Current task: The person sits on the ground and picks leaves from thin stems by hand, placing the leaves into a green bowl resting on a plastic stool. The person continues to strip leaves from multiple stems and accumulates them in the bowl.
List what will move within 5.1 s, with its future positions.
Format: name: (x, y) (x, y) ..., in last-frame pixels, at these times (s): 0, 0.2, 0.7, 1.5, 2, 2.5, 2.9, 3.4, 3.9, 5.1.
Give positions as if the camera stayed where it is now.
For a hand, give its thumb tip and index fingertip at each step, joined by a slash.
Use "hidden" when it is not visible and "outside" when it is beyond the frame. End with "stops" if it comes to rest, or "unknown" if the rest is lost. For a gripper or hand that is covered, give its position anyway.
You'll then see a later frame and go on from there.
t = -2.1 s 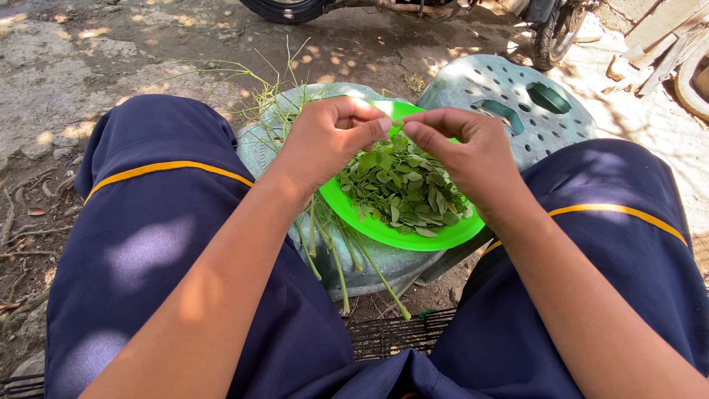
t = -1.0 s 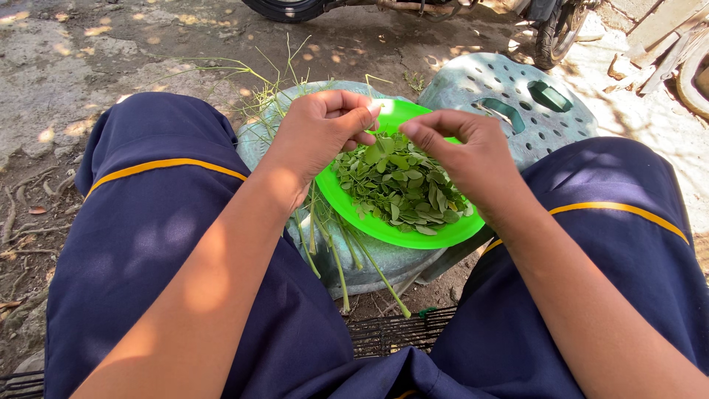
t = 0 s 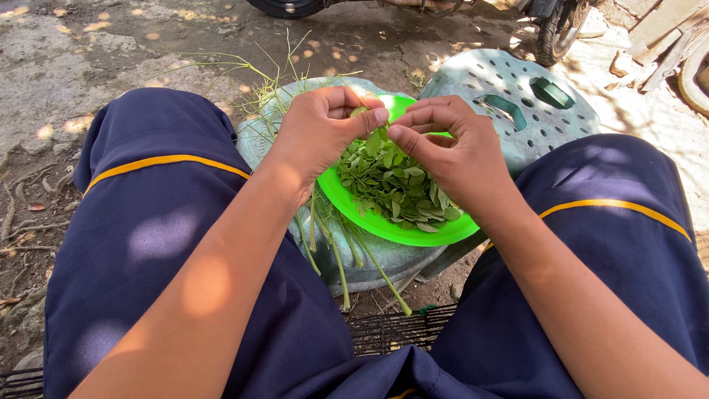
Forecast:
thin leafy stem: (374, 124) (378, 125) (367, 121) (352, 118) (349, 115) (347, 115) (335, 110) (346, 110) (325, 104) (352, 110)
left hand: (383, 115)/(381, 110) (389, 120)/(385, 118) (380, 109)/(370, 113) (370, 111)/(355, 94) (365, 116)/(358, 104) (361, 111)/(356, 100) (348, 108)/(349, 95) (359, 108)/(360, 96) (341, 99)/(341, 83) (368, 110)/(369, 101)
right hand: (398, 133)/(401, 127) (404, 127)/(407, 127) (402, 141)/(400, 140) (418, 125)/(412, 131) (408, 135)/(409, 137) (392, 154)/(390, 143) (409, 144)/(412, 143) (381, 165)/(389, 146) (395, 159)/(397, 141) (392, 151)/(399, 141)

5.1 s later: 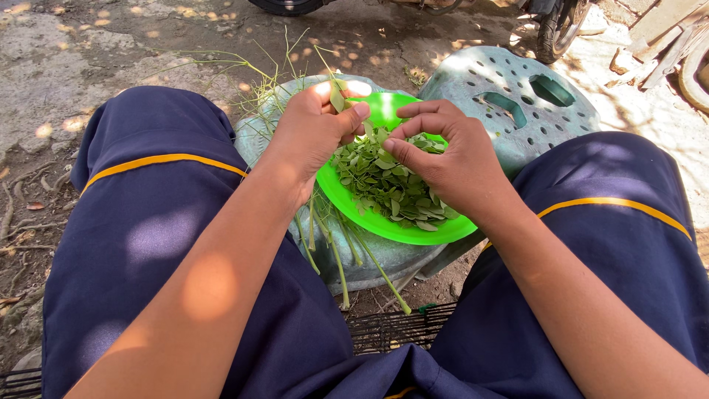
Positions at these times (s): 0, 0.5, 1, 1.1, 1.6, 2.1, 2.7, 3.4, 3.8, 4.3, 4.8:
thin leafy stem: (350, 107) (355, 108) (348, 102) (356, 104) (360, 110) (359, 113) (359, 112) (363, 114) (372, 119) (382, 121) (380, 114)
left hand: (366, 108)/(367, 99) (372, 108)/(369, 106) (368, 99)/(361, 93) (378, 109)/(370, 102) (385, 117)/(377, 100) (381, 120)/(375, 105) (382, 119)/(378, 106) (383, 121)/(379, 107) (369, 106)/(369, 101) (372, 103)/(372, 99) (363, 99)/(362, 97)
right hand: (390, 149)/(397, 139) (387, 149)/(394, 142) (384, 155)/(386, 141) (383, 154)/(388, 138) (393, 151)/(399, 150) (386, 151)/(389, 137) (388, 149)/(393, 150) (396, 150)/(397, 149) (421, 121)/(418, 124) (404, 131)/(396, 135) (409, 130)/(405, 136)

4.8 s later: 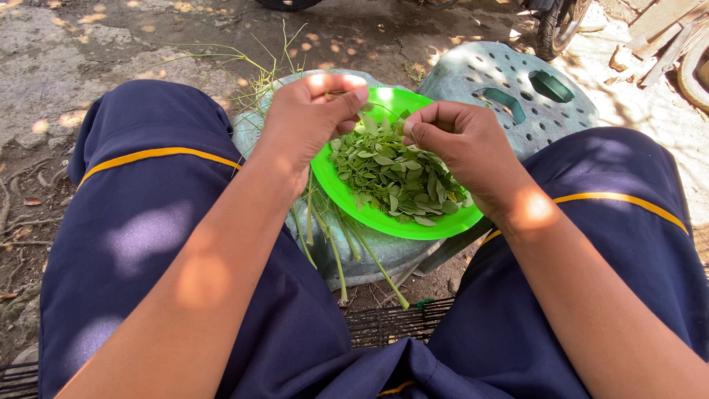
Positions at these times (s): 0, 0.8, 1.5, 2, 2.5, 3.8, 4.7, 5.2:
thin leafy stem: (379, 109) (363, 95) (390, 123) (373, 115) (355, 70) hidden hidden hidden
left hand: (362, 94)/(361, 92) (344, 75)/(337, 67) (388, 111)/(386, 93) (370, 112)/(369, 93) (329, 91)/(334, 81) (397, 137)/(383, 133) (368, 140)/(371, 130) (383, 130)/(381, 122)
right hand: (408, 125)/(404, 132) (392, 151)/(393, 152) (395, 129)/(392, 134) (416, 117)/(417, 122) (412, 121)/(410, 124) (408, 123)/(402, 123) (426, 137)/(429, 139) (417, 125)/(411, 128)

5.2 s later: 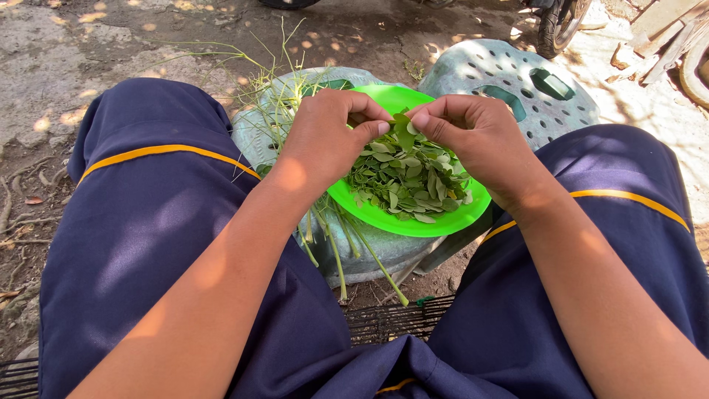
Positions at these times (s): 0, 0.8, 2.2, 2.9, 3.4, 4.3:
small leafy sprig: (402, 127) (402, 131) (400, 128) (400, 122) (407, 126) (307, 122)
left hand: (385, 127)/(383, 119) (391, 136)/(388, 135) (383, 127)/(380, 123) (391, 118)/(384, 119) (398, 134)/(393, 121) (298, 123)/(295, 115)
right hand: (419, 122)/(413, 125) (415, 131)/(417, 124) (420, 123)/(426, 104) (409, 129)/(415, 124) (415, 121)/(418, 121) (426, 118)/(425, 116)

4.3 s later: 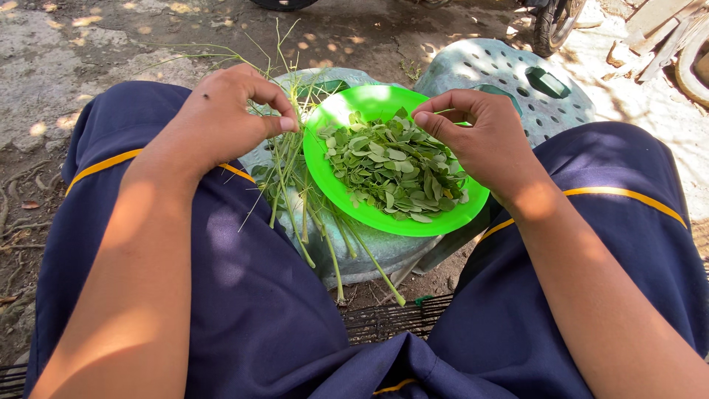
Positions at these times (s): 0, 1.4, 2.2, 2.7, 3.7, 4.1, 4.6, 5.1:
small leafy sprig: hidden hidden hidden hidden (391, 122) (375, 119) (394, 120) (361, 110)
left hand: (291, 125)/(289, 118) (358, 135)/(371, 108) (359, 110)/(364, 103) (360, 128)/(373, 115) (390, 116)/(391, 108) (363, 99)/(361, 99) (385, 119)/(380, 114) (358, 88)/(358, 91)
right hand: (420, 118)/(419, 116) (422, 123)/(415, 125) (371, 155)/(382, 132) (440, 83)/(422, 109) (391, 124)/(392, 125) (400, 120)/(399, 123) (395, 125)/(396, 128) (398, 127)/(396, 128)

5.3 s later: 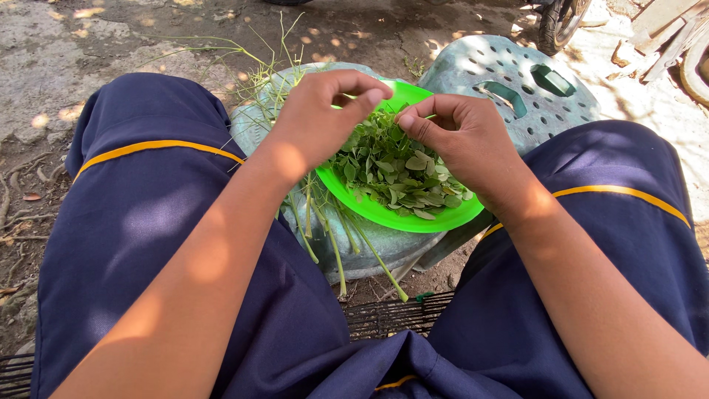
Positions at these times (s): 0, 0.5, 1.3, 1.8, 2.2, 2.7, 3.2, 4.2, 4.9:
small leafy sprig: (390, 113) (387, 109) (392, 111) (393, 119) (384, 113) (347, 97) (298, 110) hidden hidden
small leafy sprig: hidden hidden hidden hidden hidden hidden hidden (390, 117) (404, 111)
left hand: (381, 96)/(384, 91) (379, 96)/(374, 99) (377, 104)/(369, 104) (377, 111)/(373, 109) (358, 108)/(358, 108) (316, 96)/(308, 97) (282, 112)/(270, 112) (380, 124)/(367, 119) (395, 109)/(390, 104)
right hand: (406, 120)/(403, 126) (417, 103)/(396, 113) (422, 100)/(412, 101) (405, 120)/(407, 115) (417, 115)/(419, 111) (415, 130)/(415, 121) (398, 135)/(394, 122) (403, 114)/(402, 106) (417, 108)/(415, 109)

